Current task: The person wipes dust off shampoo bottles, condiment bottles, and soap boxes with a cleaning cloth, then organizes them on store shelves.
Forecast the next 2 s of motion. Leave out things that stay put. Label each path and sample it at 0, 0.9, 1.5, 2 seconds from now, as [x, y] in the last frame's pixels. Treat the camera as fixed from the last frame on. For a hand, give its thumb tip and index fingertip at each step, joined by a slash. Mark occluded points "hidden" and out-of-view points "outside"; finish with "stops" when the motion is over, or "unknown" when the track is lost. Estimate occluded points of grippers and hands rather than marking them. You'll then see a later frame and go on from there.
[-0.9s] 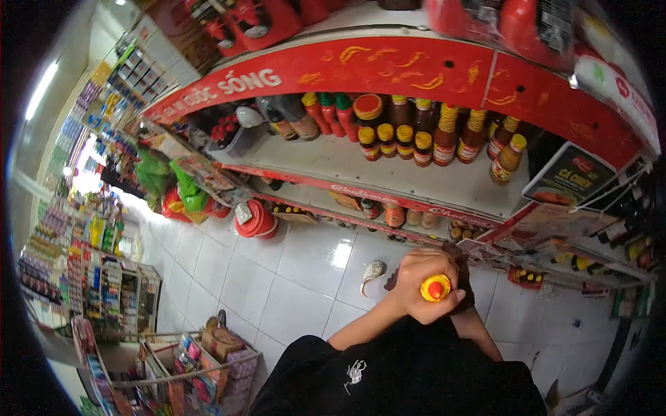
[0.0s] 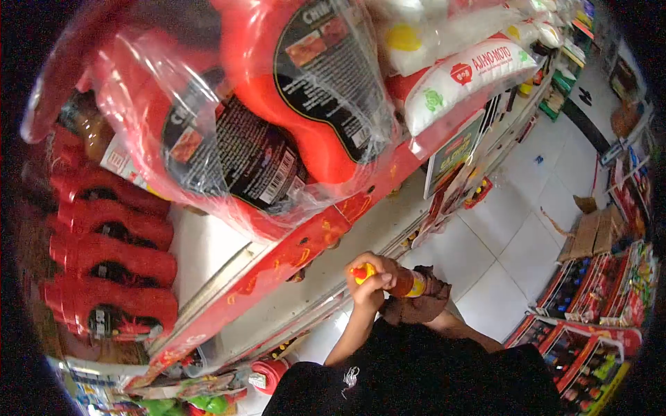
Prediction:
chili sauce bottle with yellow cap: [396, 280] [359, 227] hidden hidden
brown cleaning cloth: [421, 302] [437, 318] [488, 294] [547, 273]
left hand: [383, 274]/[379, 273] [368, 225]/[333, 213] [376, 219]/[362, 213] [541, 226]/[539, 230]
right hand: [385, 306]/[392, 275] [436, 301]/[435, 299] [494, 274]/[487, 272] [548, 268]/[543, 261]

